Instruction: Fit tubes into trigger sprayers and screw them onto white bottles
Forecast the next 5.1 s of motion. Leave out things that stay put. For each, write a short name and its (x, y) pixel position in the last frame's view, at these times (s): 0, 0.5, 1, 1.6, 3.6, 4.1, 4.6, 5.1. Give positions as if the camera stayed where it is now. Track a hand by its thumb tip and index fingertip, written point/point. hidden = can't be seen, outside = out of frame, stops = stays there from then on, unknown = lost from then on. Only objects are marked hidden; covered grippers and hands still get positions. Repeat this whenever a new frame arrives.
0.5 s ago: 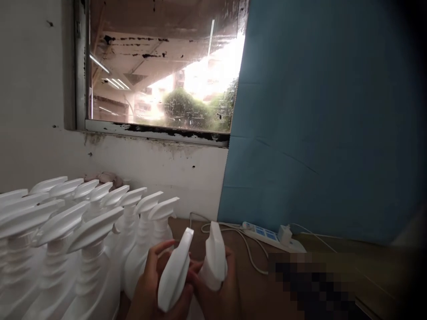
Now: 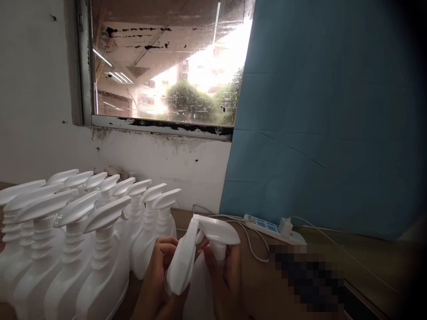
white plastic bottle: (202, 289) (203, 295) (206, 288) (211, 290) outside outside outside (249, 294)
white plastic bottle: (175, 300) (179, 302) outside (166, 316) (146, 298) stops
white trigger sprayer head: (217, 233) (222, 231) (219, 226) (224, 222) (238, 250) (238, 263) (237, 278) (237, 298)
white trigger sprayer head: (183, 260) (192, 259) (196, 263) (172, 239) (165, 232) stops
left hand: (185, 271)/(184, 257) (188, 272)/(199, 269) (188, 276)/(196, 276) (173, 305)/(152, 260) outside outside outside outside
right hand: (211, 246)/(214, 237) (216, 243)/(221, 239) (217, 239)/(229, 240) (231, 237)/(231, 237) (252, 250)/(247, 240) (280, 309)/(275, 287) outside outside/(258, 304)

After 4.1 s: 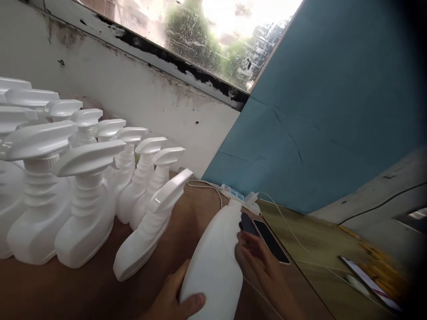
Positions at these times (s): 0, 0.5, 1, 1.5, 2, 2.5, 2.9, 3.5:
white plastic bottle: (215, 267) (206, 257) (221, 240) (225, 209) (222, 199) (226, 204) stops
white plastic bottle: (140, 244) (140, 244) (140, 244) (140, 244) (140, 244) (140, 244) (140, 244) (194, 281)
white trigger sprayer head: (216, 221) (214, 233) (212, 247) stops
white trigger sprayer head: (169, 193) (169, 193) (169, 193) (169, 193) (169, 193) (169, 193) (169, 193) (310, 257)
left hand: (204, 296)/(201, 264) (195, 283)/(186, 259) (203, 318)/(202, 272) outside/(210, 288) outside/(210, 289) outside/(208, 290) outside/(206, 297) outside
right hand: (247, 252)/(245, 238) (198, 304)/(202, 277) (225, 270)/(237, 252) (226, 212)/(238, 211) (225, 204)/(239, 201) (221, 192)/(231, 184) (138, 220)/(179, 182) (283, 245)/(273, 236)

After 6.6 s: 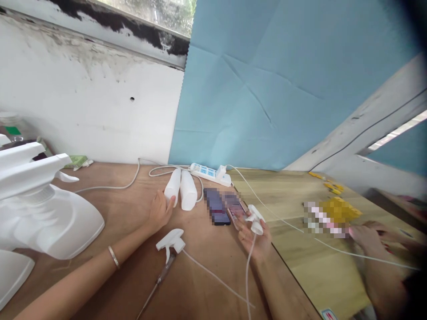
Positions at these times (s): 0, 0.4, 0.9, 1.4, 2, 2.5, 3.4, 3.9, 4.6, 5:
white plastic bottle: (188, 190) (188, 190) (188, 190) (188, 190) (188, 190) (195, 192) (192, 187) (193, 186) (200, 193) (206, 186)
white trigger sprayer head: (256, 220) (201, 250) (252, 215) (218, 181) (147, 306) (146, 319) stops
thin translucent dip tube: (248, 271) (231, 300) (242, 273) (224, 234) (201, 274) (191, 292) stops
right hand: (258, 220)/(249, 216) (203, 265)/(195, 264) (242, 215)/(238, 214) (207, 190)/(209, 189) (155, 311)/(146, 285) (199, 199)/(212, 194) (192, 200)/(194, 191) (197, 188)/(197, 179) (198, 214)/(200, 203) (214, 190)/(221, 185)

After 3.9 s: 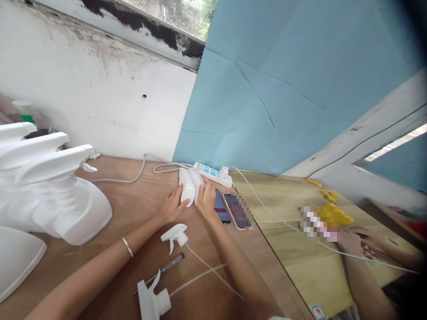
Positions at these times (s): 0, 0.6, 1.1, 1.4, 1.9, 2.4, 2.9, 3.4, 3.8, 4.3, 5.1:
white plastic bottle: (198, 183) (207, 190) (210, 185) (205, 184) (198, 182) (191, 182) (192, 184) stops
white trigger sprayer head: (175, 235) (175, 235) (175, 235) (175, 235) (175, 235) (175, 235) (175, 235) (175, 235) (177, 234) (156, 244) outside
thin translucent dip tube: (213, 271) (213, 271) (213, 271) (213, 271) (213, 271) (213, 271) (213, 271) (213, 271) (234, 286) (213, 245) (181, 253)
left hand: (187, 200)/(183, 185) (167, 223)/(165, 205) (153, 240)/(159, 220) (167, 226)/(162, 202) (181, 198)/(177, 178) (179, 196)/(179, 177) (179, 195)/(178, 176) (172, 197)/(169, 184) (179, 255)/(186, 225) (163, 260)/(169, 235) outside
right hand: (202, 186)/(202, 177) (204, 209)/(207, 199) (217, 188)/(224, 185) unknown

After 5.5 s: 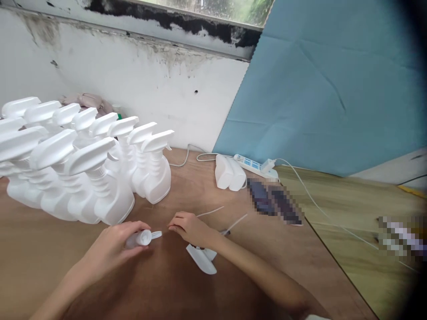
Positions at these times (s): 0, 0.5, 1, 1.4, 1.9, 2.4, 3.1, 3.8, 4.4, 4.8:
white trigger sprayer head: (143, 238) (153, 231) stops
white trigger sprayer head: (202, 260) (202, 260) (187, 271) (181, 285) (142, 281) (171, 279) (194, 259) (194, 252) (195, 255) (195, 256)
thin translucent dip tube: (234, 224) (235, 220) (248, 256) (247, 256) (222, 203) (195, 215) (196, 219) stops
small clear-handled screwdriver: (225, 234) (225, 234) (225, 234) (225, 234) (225, 234) (225, 234) (217, 232) (204, 266) (214, 242) (215, 236)
left hand: (148, 244)/(151, 238) (151, 236)/(153, 223) (185, 298)/(192, 256) (183, 294)/(188, 281) (151, 285)/(157, 271) (171, 291)/(180, 271) (197, 268)/(202, 251) (196, 261)/(199, 251) (195, 264)/(199, 256) (194, 265)/(200, 256)
right hand: (170, 228)/(167, 230) (223, 246)/(210, 253) (203, 263)/(195, 263) (192, 275)/(195, 280) (192, 230)/(190, 234) (176, 236)/(171, 231) (233, 237)/(231, 234) (206, 287)/(204, 284) (212, 246)/(216, 242) (217, 238)/(221, 237)

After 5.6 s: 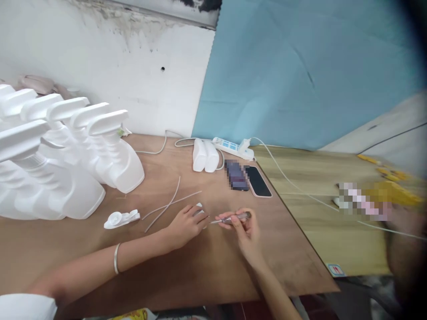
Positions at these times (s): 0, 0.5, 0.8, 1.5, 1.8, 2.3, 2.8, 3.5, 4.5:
white trigger sprayer head: (121, 219) (121, 219) (121, 219) (122, 219) (129, 211) (146, 212) (146, 211) (155, 206) (206, 199)
white trigger sprayer head: (199, 209) (196, 216) (180, 229) (157, 242) stops
small clear-handled screwdriver: (232, 219) (244, 235) (223, 218) (209, 214) (181, 197) (147, 228) (159, 220) (179, 191) (245, 227)
left hand: (202, 224)/(212, 219) (196, 223)/(203, 214) (177, 237)/(185, 224) (116, 225)/(114, 208) (126, 215)/(127, 205) (143, 219)/(143, 205) (143, 217)/(144, 206) (150, 215)/(155, 202) (209, 215)/(212, 216)
right hand: (233, 216)/(239, 214) (246, 216)/(248, 219) (219, 216)/(221, 216) (208, 208)/(213, 212) (193, 195)/(198, 188) (157, 234)/(151, 234) (165, 225)/(168, 220) (191, 189)/(196, 187) (247, 225)/(251, 225)

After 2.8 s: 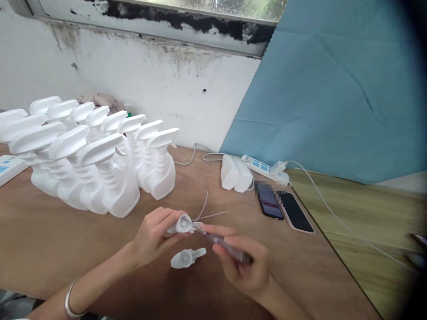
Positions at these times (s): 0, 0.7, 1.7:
white trigger sprayer head: (184, 225) (192, 221) (238, 222)
small clear-handled screwdriver: (225, 245) (235, 215) (289, 266)
left hand: (186, 232)/(188, 220) (193, 231)/(197, 218) (245, 242)/(247, 243)
right hand: (216, 247)/(228, 245) (242, 214)/(246, 212) (294, 264)/(297, 265)

